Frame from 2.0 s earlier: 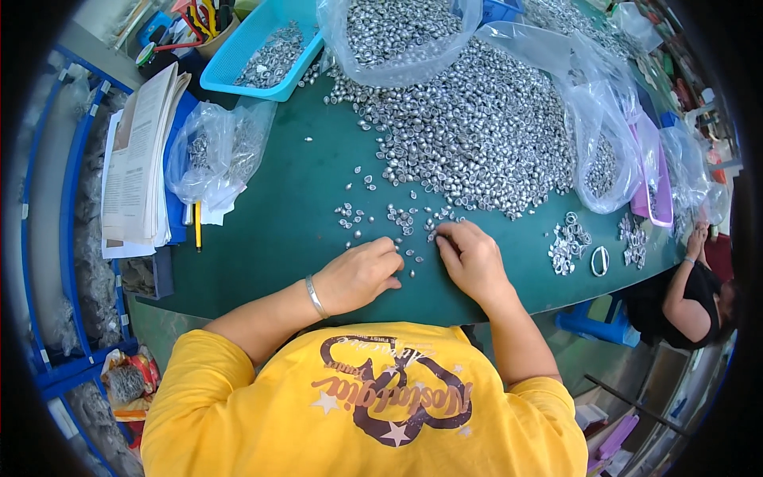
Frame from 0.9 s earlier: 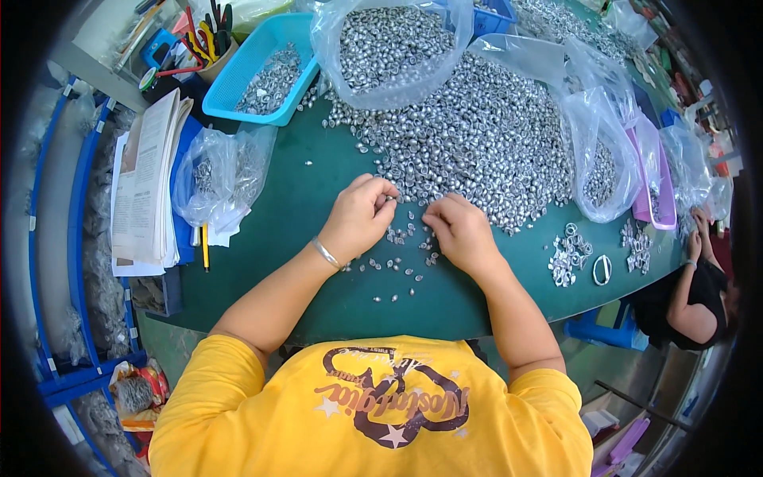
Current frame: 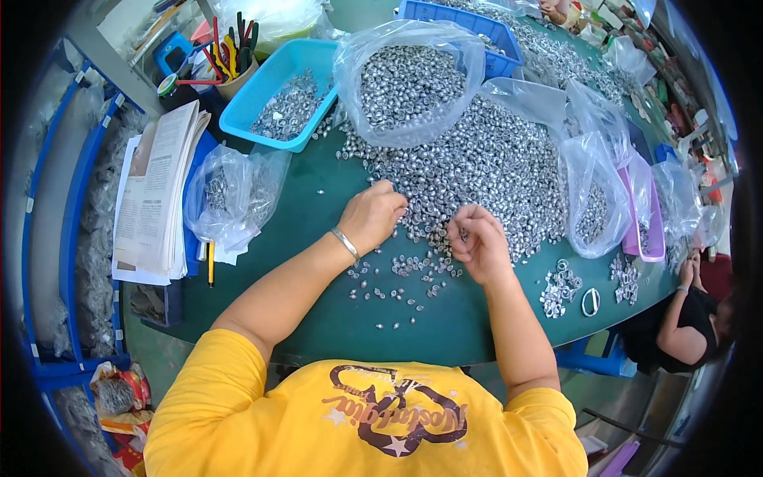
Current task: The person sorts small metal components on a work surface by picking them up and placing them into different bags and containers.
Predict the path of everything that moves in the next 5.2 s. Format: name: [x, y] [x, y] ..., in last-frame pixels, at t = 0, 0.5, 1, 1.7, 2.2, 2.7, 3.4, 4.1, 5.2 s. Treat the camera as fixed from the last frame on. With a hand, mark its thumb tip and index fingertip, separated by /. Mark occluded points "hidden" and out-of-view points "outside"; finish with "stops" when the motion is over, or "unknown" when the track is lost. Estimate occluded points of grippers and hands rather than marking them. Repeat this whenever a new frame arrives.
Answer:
handful of small metal rings: [464, 235] [432, 225] [379, 257] hidden hidden hidden hidden hidden hidden
left hand: [402, 210]/[402, 205] [383, 246]/[387, 242] [368, 229]/[390, 229] [246, 176]/[245, 163] [391, 272]/[391, 268] [397, 274]/[395, 266] [393, 296]/[393, 287] [404, 293]/[400, 292] [415, 269]/[415, 269]
right hand: [463, 220]/[457, 219] [438, 216]/[434, 222] [396, 247]/[383, 224] [461, 282]/[460, 277] [410, 280]/[409, 274] [414, 273]/[416, 266] [417, 291]/[411, 282] [458, 299]/[458, 299] [453, 286]/[455, 280]

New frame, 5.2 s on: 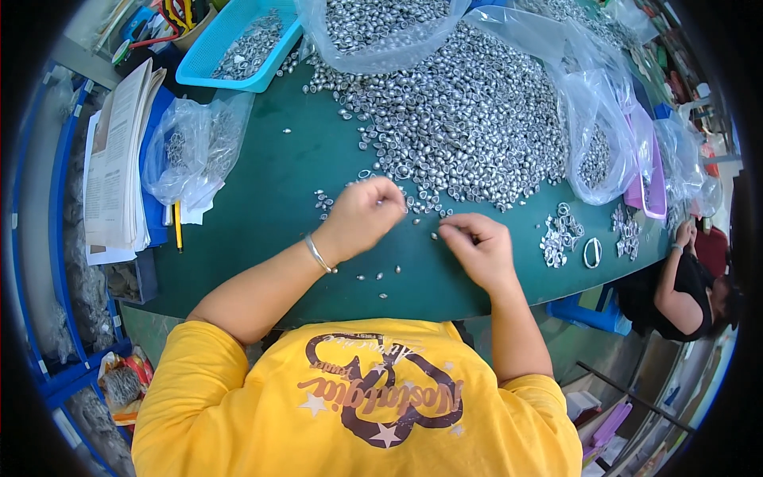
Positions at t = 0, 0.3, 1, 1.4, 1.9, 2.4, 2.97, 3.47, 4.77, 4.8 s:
handful of silver metal shells: [380, 202] [379, 200] [376, 197] [374, 195] hidden hidden hidden hidden [341, 260] [336, 252]
handful of silver metal shells: hidden hidden hidden hidden hidden hidden hidden [485, 225] [441, 276] [433, 289]
left hand: [399, 211]/[399, 211] [414, 221]/[411, 213] [403, 209]/[402, 200] [393, 202]/[393, 206] [405, 212]/[403, 209] [414, 203]/[415, 194] [416, 206]/[418, 195] [414, 183]/[416, 181] [364, 265]/[362, 264] [364, 262]/[362, 262]
right hand: [443, 229]/[446, 222] [445, 231]/[450, 227] [434, 215]/[434, 207] [427, 214]/[427, 207] [422, 213]/[425, 205] [438, 211]/[444, 204] [458, 208]/[455, 207] [464, 206]/[460, 206] [408, 288]/[409, 284] [402, 297]/[404, 292]

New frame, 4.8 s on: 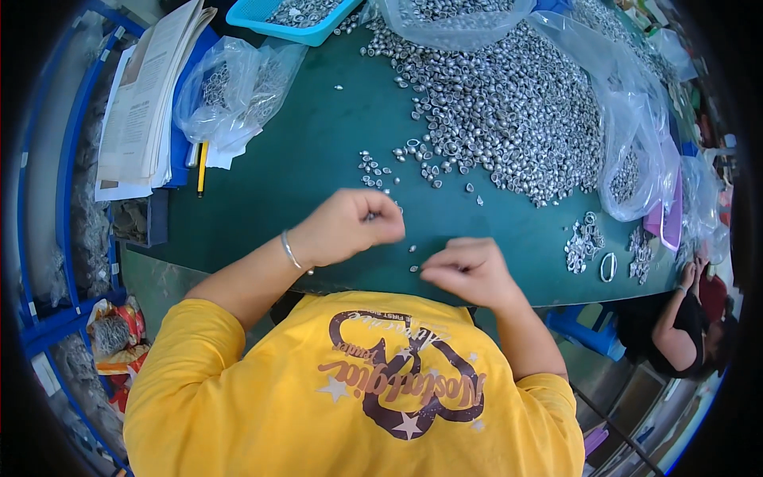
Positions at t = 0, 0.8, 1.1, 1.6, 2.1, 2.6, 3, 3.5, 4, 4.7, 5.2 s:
handful of silver metal shells: [371, 216] hidden hidden hidden hidden hidden [327, 160] [329, 166] [329, 158] [331, 152] [321, 114]
handful of silver metal shells: [463, 270] [448, 223] [450, 204] [440, 197] hidden hidden hidden hidden hidden hidden hidden
left hand: [398, 231]/[396, 231] [366, 209]/[365, 203] [360, 197]/[360, 195] [369, 199]/[368, 191] [375, 190]/[373, 181] [364, 184]/[362, 175] [357, 161]/[352, 163] [350, 148]/[354, 148] [348, 134]/[350, 136] [362, 153]/[359, 156] [332, 93]/[334, 101]
right hand: [431, 274]/[433, 269] [415, 218]/[417, 215] [426, 205]/[424, 208] [417, 206]/[414, 205] [405, 185]/[405, 181] [406, 202]/[408, 190] [397, 176]/[397, 169] [385, 162]/[385, 156] [385, 177]/[384, 175] [379, 211]/[380, 199] [477, 174]/[469, 190]

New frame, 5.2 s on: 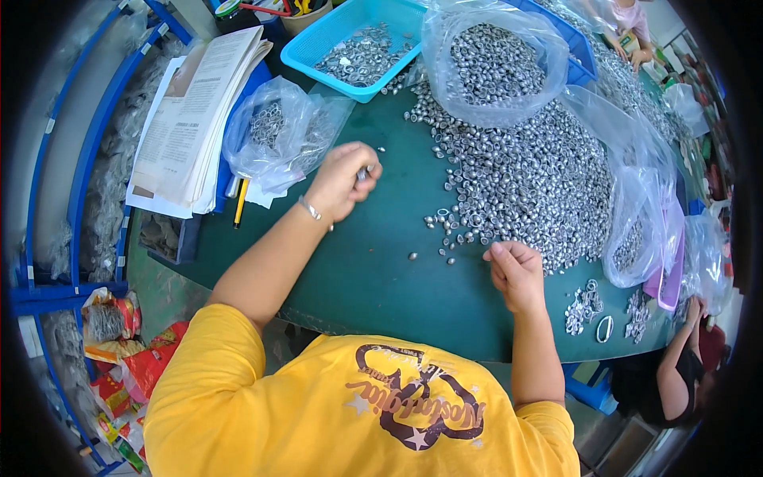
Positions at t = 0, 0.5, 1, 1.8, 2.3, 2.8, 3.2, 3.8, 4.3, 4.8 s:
handful of silver metal shells: [362, 174] hidden hidden hidden [391, 217] [404, 204] [399, 220] [403, 222] [407, 223] [428, 247]
left hand: [375, 156]/[375, 163] [383, 146]/[371, 144] [392, 112]/[387, 110] [426, 229]/[428, 222] [412, 202]/[415, 204] [427, 217]/[427, 213] [418, 200]/[420, 211] [440, 262]/[441, 257] [433, 232]/[432, 236] [449, 256]/[449, 251]
right hand: [494, 245]/[485, 258] [453, 263]/[456, 257] [455, 261]/[453, 255] [453, 254]/[453, 254] [462, 244]/[458, 244] [465, 237]/[463, 239] [434, 261]/[440, 254] [451, 267]/[455, 262] [459, 255]/[463, 251] [469, 243]/[470, 238]

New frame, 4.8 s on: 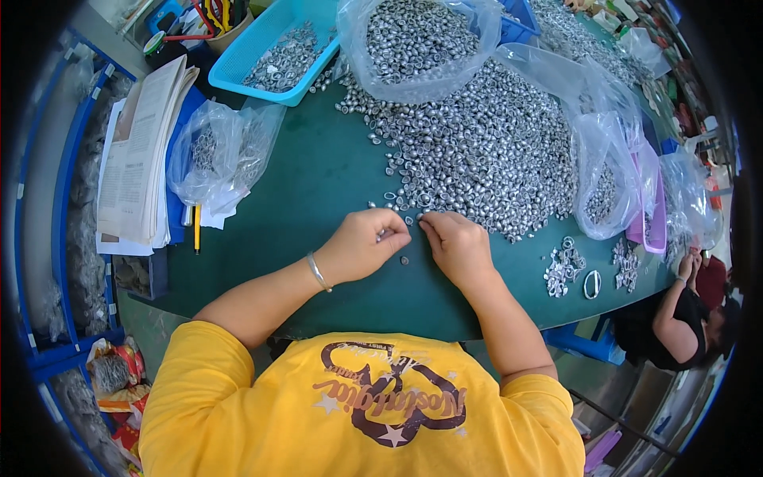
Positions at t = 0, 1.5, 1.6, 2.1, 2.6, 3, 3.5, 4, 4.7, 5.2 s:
pile of silver metal shells: [475, 149] [475, 149] [480, 140] [476, 147] [485, 152] [486, 146] [473, 166] [465, 163] [460, 170] [461, 163]
left hand: [406, 241]/[404, 236] [350, 196]/[358, 183] [391, 198]/[400, 179] [384, 241]/[390, 234] [429, 195]/[442, 166] [452, 175]/[466, 152] [372, 235]/[373, 185] [392, 268]/[399, 211] [377, 271]/[372, 215] [378, 232]/[391, 223]
right hand: [425, 224]/[426, 219] [549, 169]/[552, 150] [468, 201]/[462, 173] [461, 230]/[455, 217] [514, 255]/[514, 236] [449, 179]/[474, 143] [375, 233]/[382, 180] [392, 260]/[407, 211] [416, 240]/[424, 208] [424, 234]/[422, 227]

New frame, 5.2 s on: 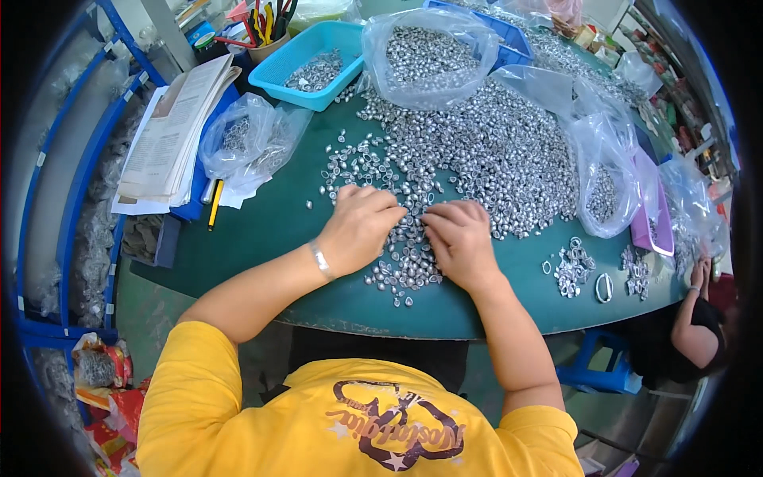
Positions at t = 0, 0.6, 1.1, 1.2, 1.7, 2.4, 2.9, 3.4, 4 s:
silver metal shell: hidden hidden hidden [444, 214] [471, 209] hidden hidden hidden hidden
left hand: [388, 224]/[400, 216] [411, 220]/[417, 215] [406, 205]/[417, 202] [408, 205]/[420, 203] [400, 216]/[412, 206] [388, 196]/[395, 194] [387, 190]/[387, 184] [395, 174]/[397, 167] [384, 176]/[389, 174]
right hand: [432, 228]/[430, 220] [443, 217]/[436, 210] [434, 223]/[433, 217] [444, 215]/[443, 210] [474, 210]/[469, 205] [463, 180]/[462, 177] [445, 183]/[446, 180] [419, 182]/[420, 175] [419, 192]/[424, 195]

